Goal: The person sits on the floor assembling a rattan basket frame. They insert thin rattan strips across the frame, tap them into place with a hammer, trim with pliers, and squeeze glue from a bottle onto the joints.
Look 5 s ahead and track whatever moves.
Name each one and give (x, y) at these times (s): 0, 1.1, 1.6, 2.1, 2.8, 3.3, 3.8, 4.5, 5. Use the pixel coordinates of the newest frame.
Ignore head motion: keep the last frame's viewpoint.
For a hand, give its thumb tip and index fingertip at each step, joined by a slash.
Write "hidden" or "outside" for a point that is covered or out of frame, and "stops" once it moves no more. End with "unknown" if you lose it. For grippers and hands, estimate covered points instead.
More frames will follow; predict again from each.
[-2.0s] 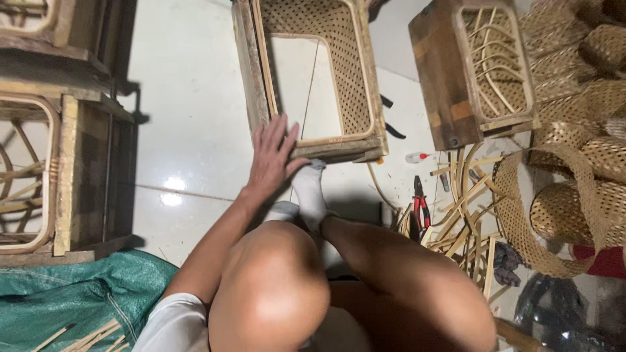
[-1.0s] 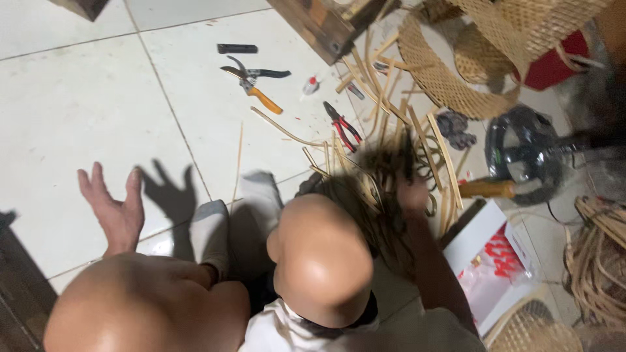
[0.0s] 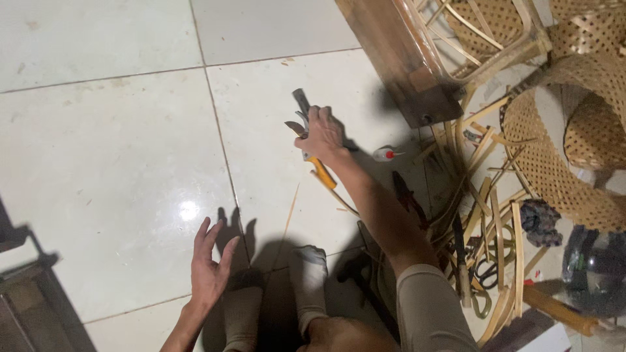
wooden mold with ribbed rattan basket: (445, 49) (445, 49) (443, 8) (429, 14) (287, 86) (209, 159) (219, 172) (249, 164) (265, 146)
orange-handled pruning shears: (313, 149) hidden hidden hidden hidden (441, 259) stops
ball-peen hammer: (370, 291) (370, 291) (370, 291) (370, 291) (370, 291) (368, 284) (367, 278) (286, 288) (176, 332)
left hand: (235, 242)/(221, 221) (240, 236)/(230, 214) (225, 229)/(216, 211) (206, 241)/(197, 222) (210, 127)/(174, 103) (183, 258)/(159, 247) (202, 301)/(222, 277) (197, 268)/(169, 248) (152, 279)/(181, 249)
right hand: (295, 140)/(311, 104) (426, 149)/(446, 122) outside (335, 0)/outside (311, 188)/(339, 153) (348, 277)/(350, 258) (359, 274)/(364, 263) (309, 280)/(307, 269) (229, 296)/(215, 274)

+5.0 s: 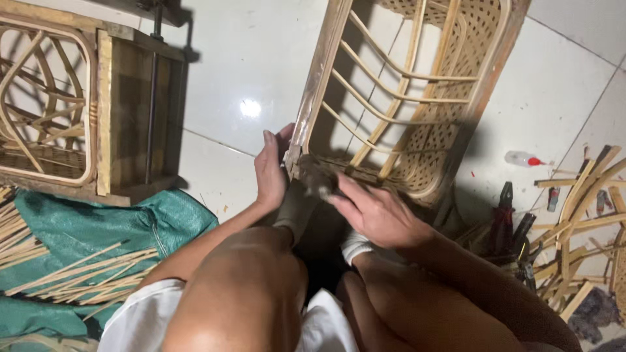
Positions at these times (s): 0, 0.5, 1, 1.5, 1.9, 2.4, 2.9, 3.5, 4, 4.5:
wooden mold with ribbed rattan basket: (411, 88) (409, 80) (405, 90) (395, 110) (396, 105) (379, 98) (389, 91) (385, 84) (395, 79) (405, 78)
ball-peen hammer: (337, 191) (351, 90) (330, 191) (403, 226) (374, 209) (472, 221) (534, 138) (577, 46) outside outside
left hand: (265, 136)/(291, 129) (275, 135)/(295, 129) (262, 136)/(296, 131) (290, 163)/(291, 127) (297, 168)/(291, 129) (315, 191)/(330, 167) (321, 200)/(330, 165) (312, 85)/(305, 60) (324, 74)/(311, 52) (316, 118)/(301, 95)
right hand: (333, 195)/(328, 169) (344, 96)/(343, 76) (334, 208)/(336, 180) (384, 232)/(388, 213) (361, 216)/(363, 190) (443, 221)/(448, 209) (504, 136)/(489, 133) (555, 21)/(533, 17) outside outside

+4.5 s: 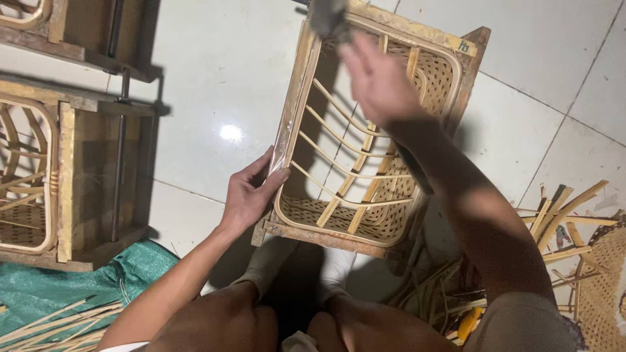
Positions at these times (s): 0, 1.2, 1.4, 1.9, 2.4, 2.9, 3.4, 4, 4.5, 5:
wooden mold with ribbed rattan basket: (370, 137) (364, 153) (365, 156) (362, 157) (353, 167) (367, 174) (358, 142) (366, 136) (366, 136) (376, 149)
ball-peen hammer: (367, 78) (321, 246) (311, 213) (318, 239) (354, 273) (418, 265) (464, 195) (488, 155) (451, 178) (451, 178)
left hand: (286, 175)/(273, 149) (261, 243)/(260, 185) (264, 242)/(262, 184) (266, 241)/(257, 181) (274, 237)/(304, 226) (280, 212)/(280, 181) (282, 130)/(276, 111) (267, 116)/(275, 115) (288, 139)/(279, 109) (287, 215)/(292, 208)
right hand: (346, 48)/(338, 42) (317, 255)/(314, 228) (308, 217)/(303, 195) (318, 248)/(314, 220) (355, 289)/(359, 264) (413, 271)/(413, 257) (454, 179)/(449, 156) (496, 120)/(483, 118) (463, 156)/(475, 147) (399, 268)/(400, 266)

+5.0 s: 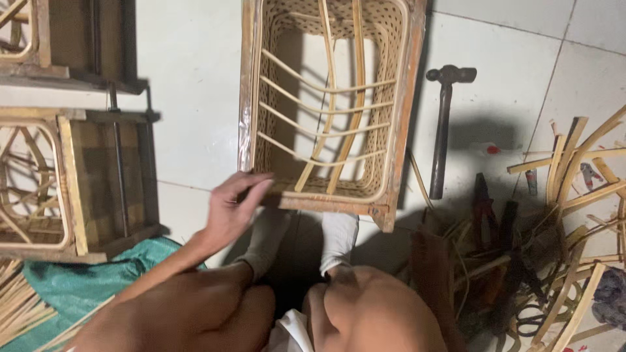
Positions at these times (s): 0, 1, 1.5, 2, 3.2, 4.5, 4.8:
wooden mold with ribbed rattan basket: (331, 98) (314, 133) (329, 108) (320, 97) (322, 104) (334, 119) (321, 122)
red-handled pliers: (482, 210) (486, 218) (512, 191) (320, 123) (355, 99) (321, 45) (344, 55)
left hand: (267, 185)/(272, 178) (246, 195)/(222, 153) (267, 186)/(246, 148) (263, 117)/(260, 93) (235, 101)/(233, 89) (306, 19)/outside (300, 26)/outside
right hand: (412, 237)/(414, 236) (469, 236)/(482, 231) (507, 210)/(508, 206) (347, 148)/(338, 130) (367, 135)/(365, 131) (325, 64)/(326, 83) (353, 89)/(344, 95)

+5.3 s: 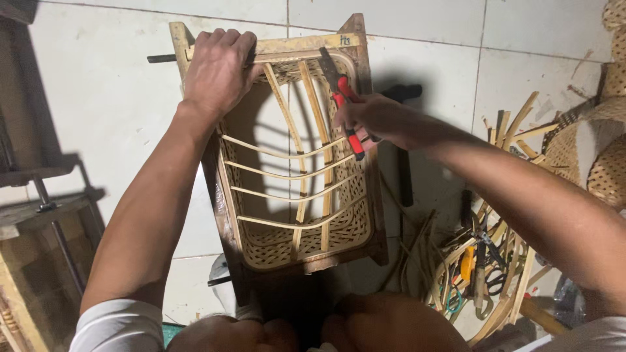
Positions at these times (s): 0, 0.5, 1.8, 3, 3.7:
wooden mold with ribbed rattan basket: (289, 161) (289, 161) (283, 164) (294, 151) (292, 149)
red-handled pliers: (342, 100) (409, 117) (390, 139) hidden hidden
glue bottle with red cap: (439, 157) (439, 157) (439, 157) (314, 69) (280, 49)
left hand: (258, 68)/(246, 45) (247, 64)/(266, 52) (255, 80)/(280, 62) (214, 76)/(169, 30) (214, 78)/(171, 33)
right hand: (341, 118)/(338, 130) (401, 133)/(400, 145) (302, 105)/(303, 78) (311, 87)/(313, 51) (277, 47)/(290, 39)

